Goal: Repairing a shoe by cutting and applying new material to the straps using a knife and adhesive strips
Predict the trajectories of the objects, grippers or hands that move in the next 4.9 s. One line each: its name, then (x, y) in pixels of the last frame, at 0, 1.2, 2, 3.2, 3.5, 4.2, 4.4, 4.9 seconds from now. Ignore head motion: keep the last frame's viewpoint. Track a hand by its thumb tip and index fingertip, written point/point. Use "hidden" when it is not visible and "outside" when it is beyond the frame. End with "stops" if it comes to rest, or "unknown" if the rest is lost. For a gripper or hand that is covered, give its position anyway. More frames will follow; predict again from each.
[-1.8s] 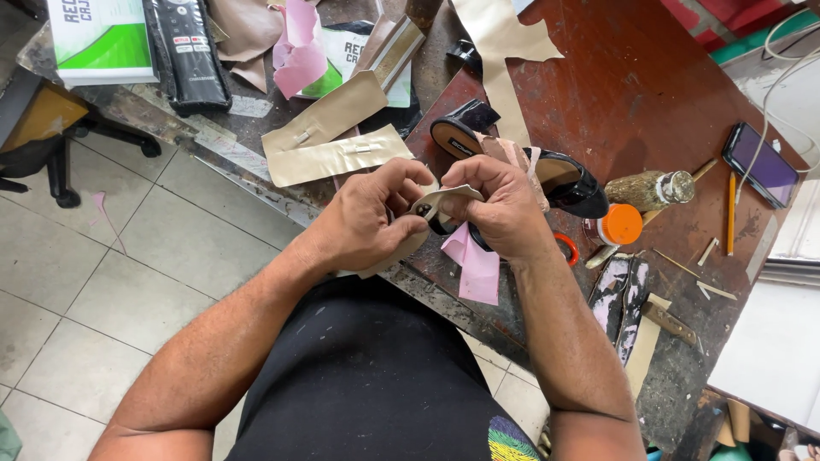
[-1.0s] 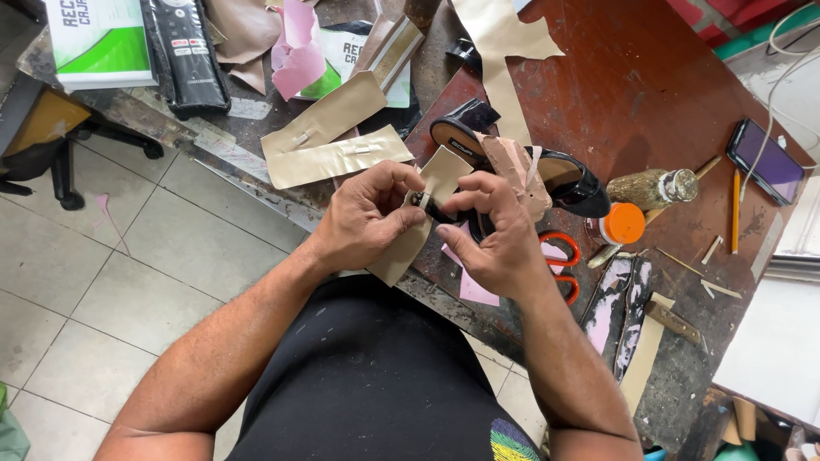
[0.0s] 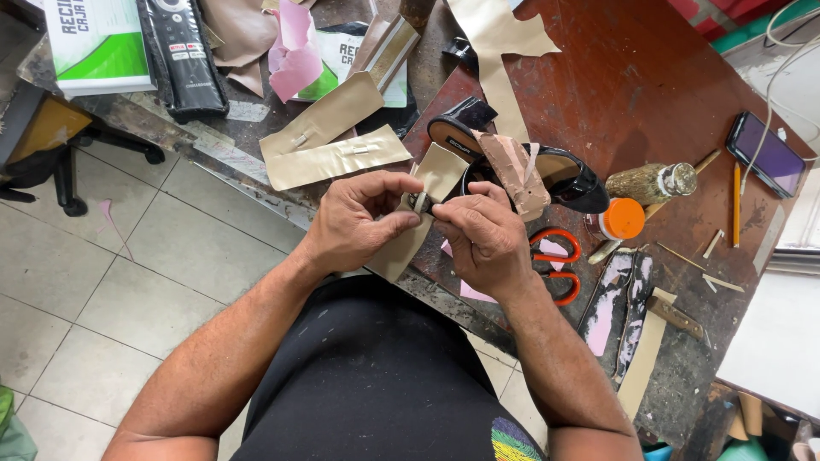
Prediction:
beige leather strip with slits: (420, 207) (421, 203) (429, 203) (418, 234) (429, 236) (421, 231) (424, 233) (422, 211)
left hand: (423, 221)/(419, 191) (432, 216)/(429, 192) (430, 223)/(434, 206) (420, 232)/(417, 216) (424, 237)/(425, 245) (428, 237)/(431, 226) (418, 234)/(416, 248) (424, 249)/(425, 218)
right hand: (434, 222)/(433, 211) (437, 221)/(437, 206) (433, 217)/(467, 195) (438, 263)/(432, 274) (450, 259)/(451, 269) (434, 251)/(442, 215) (428, 246)/(439, 218) (426, 220)/(448, 221)

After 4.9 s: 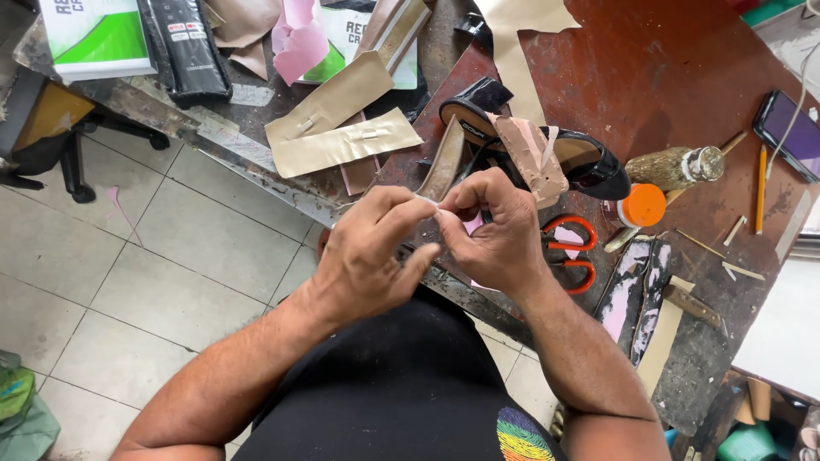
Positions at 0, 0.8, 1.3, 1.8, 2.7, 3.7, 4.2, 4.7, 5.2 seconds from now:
beige leather strip with slits: (436, 199) (429, 191) (427, 190) (422, 192) (421, 197) (420, 201) (420, 200) (437, 195) (418, 198)
left hand: (438, 238)/(439, 206) (427, 226)/(434, 210) (437, 222)/(440, 211) (434, 223)/(436, 211) (430, 222)/(435, 215) (433, 227)/(433, 222) (430, 223)/(431, 216) (400, 213)/(440, 159) (414, 183)/(424, 169)
right hand: (439, 208)/(462, 209) (439, 206)/(470, 212) (438, 205)/(473, 212) (439, 206)/(475, 211) (431, 214)/(477, 232) (430, 219)/(487, 227) (431, 219)/(486, 226) (463, 179)/(493, 166) (433, 200)/(427, 184)

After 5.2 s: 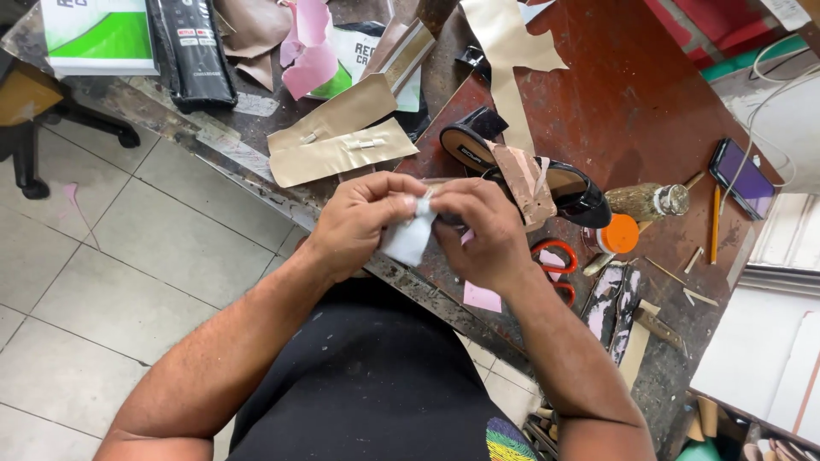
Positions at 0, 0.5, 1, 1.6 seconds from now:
beige leather strip with slits: (419, 215) (437, 206) (436, 236) (433, 243)
left hand: (416, 201)/(425, 188) (429, 170)/(436, 160) (419, 203)/(409, 201) (426, 228)/(402, 218)
right hand: (433, 219)/(429, 202) (462, 170)/(475, 156) (464, 243)/(459, 233) (431, 261)/(460, 209)

